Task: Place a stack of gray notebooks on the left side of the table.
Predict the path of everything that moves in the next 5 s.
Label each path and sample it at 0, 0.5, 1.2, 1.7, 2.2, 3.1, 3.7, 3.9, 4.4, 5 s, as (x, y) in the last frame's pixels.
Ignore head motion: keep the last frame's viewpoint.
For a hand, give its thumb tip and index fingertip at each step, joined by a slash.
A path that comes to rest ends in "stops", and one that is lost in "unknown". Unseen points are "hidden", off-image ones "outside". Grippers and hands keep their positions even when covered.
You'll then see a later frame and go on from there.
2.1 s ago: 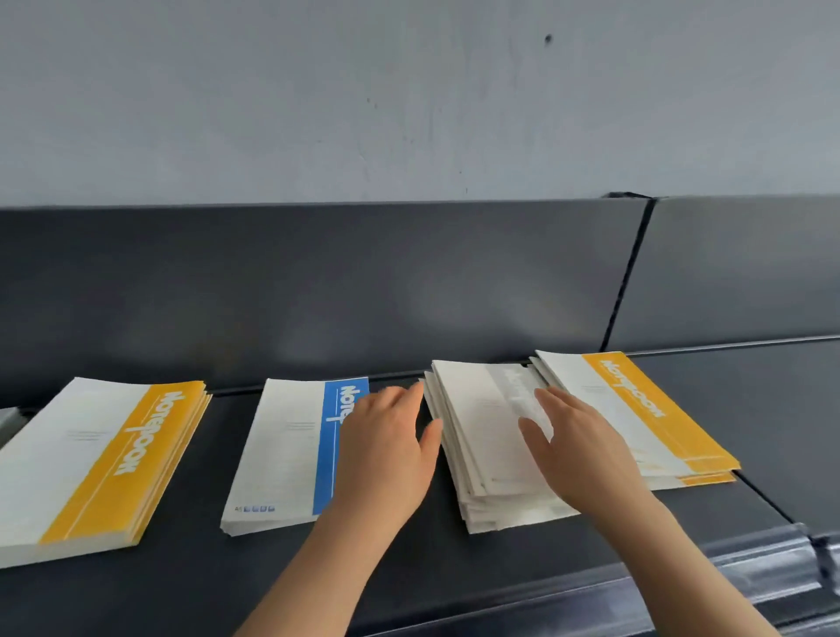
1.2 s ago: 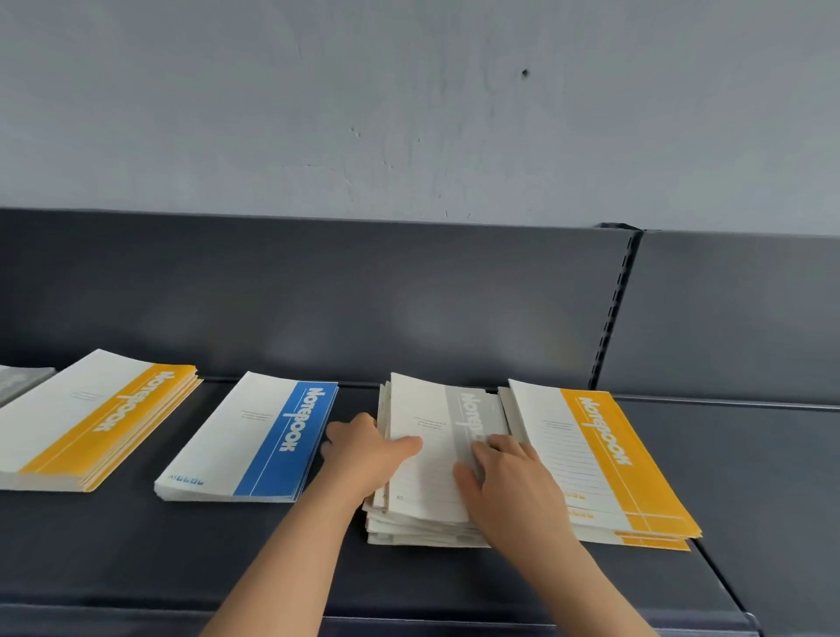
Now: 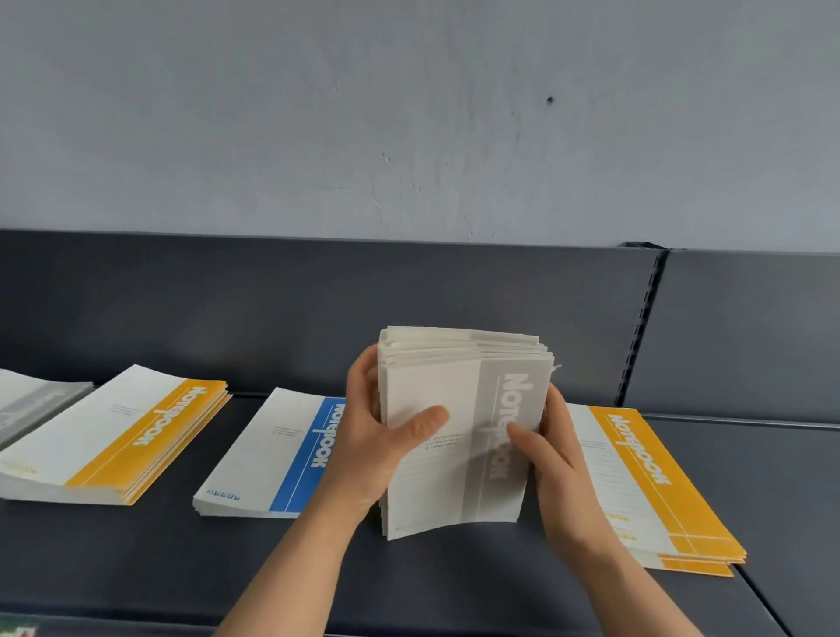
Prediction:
thick stack of gray notebooks: (459, 433) (457, 443) (461, 415) (453, 426) (454, 458) (467, 446) stops
thin stack of gray notebooks: hidden hidden hidden hidden hidden (459, 424) (229, 389) (80, 390) outside outside
left hand: (455, 422)/(403, 346) (420, 333)/(427, 327) (448, 418)/(415, 380) (441, 436)/(426, 428) (420, 452)/(411, 453) (418, 418)/(416, 393) (171, 387)/(185, 371) (10, 391)/(39, 361) outside outside
right hand: (503, 431)/(505, 373) (502, 321)/(493, 339) (479, 400)/(501, 374) (475, 443)/(477, 422) (477, 461)/(497, 468) (483, 440)/(502, 446) (288, 389)/(276, 381) (149, 392)/(141, 392) outside outside/(8, 431)

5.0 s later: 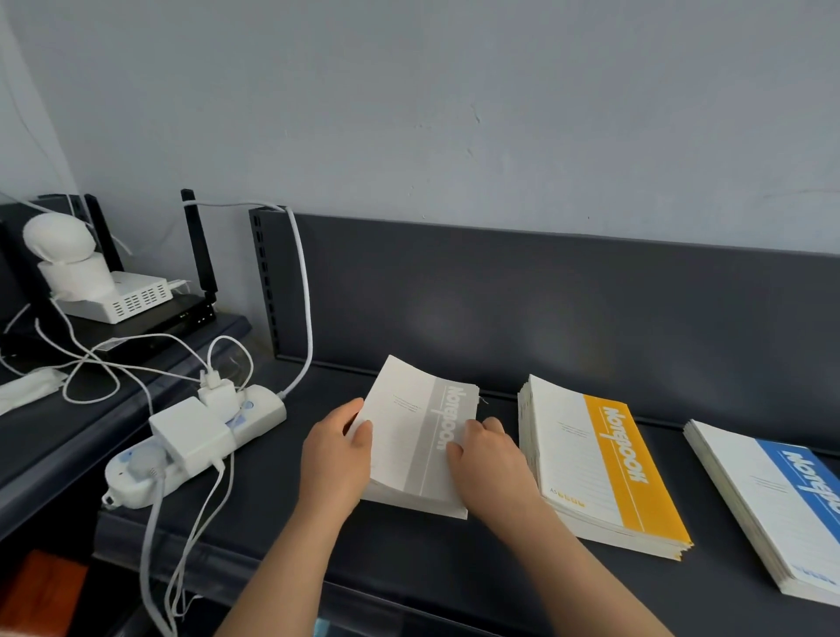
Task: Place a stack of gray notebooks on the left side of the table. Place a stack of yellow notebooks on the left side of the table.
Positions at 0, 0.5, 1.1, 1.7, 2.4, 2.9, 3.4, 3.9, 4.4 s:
left hand: (362, 421)/(363, 397) (401, 388)/(393, 361) (781, 447)/(756, 418) outside outside outside outside outside outside
right hand: (460, 439)/(465, 437) (478, 404)/(487, 372) outside outside outside outside outside outside outside

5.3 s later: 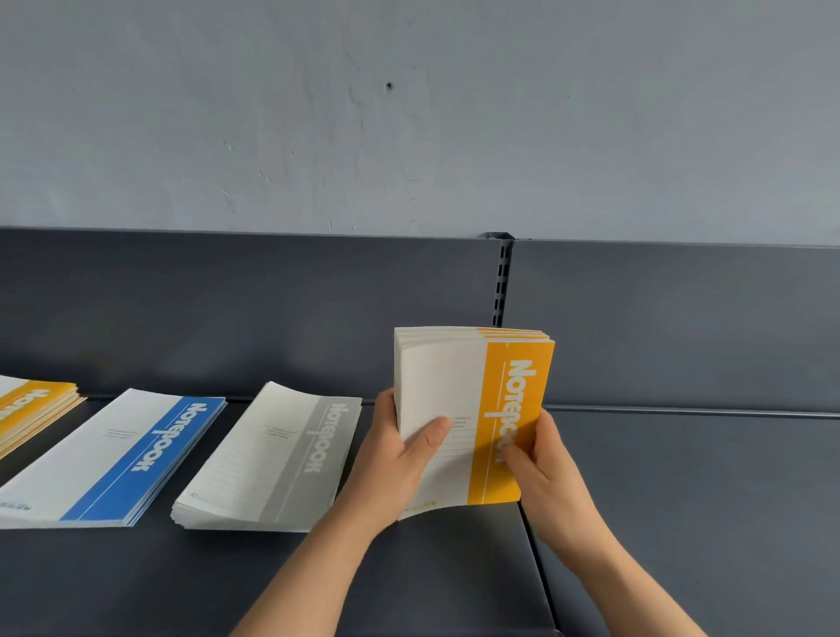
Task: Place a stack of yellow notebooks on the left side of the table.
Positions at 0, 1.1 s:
stack of yellow notebooks: (469, 418) (447, 459)
left hand: (452, 417)/(424, 384) (397, 453)/(389, 473)
right hand: (505, 437)/(496, 409) (485, 451)/(488, 465)

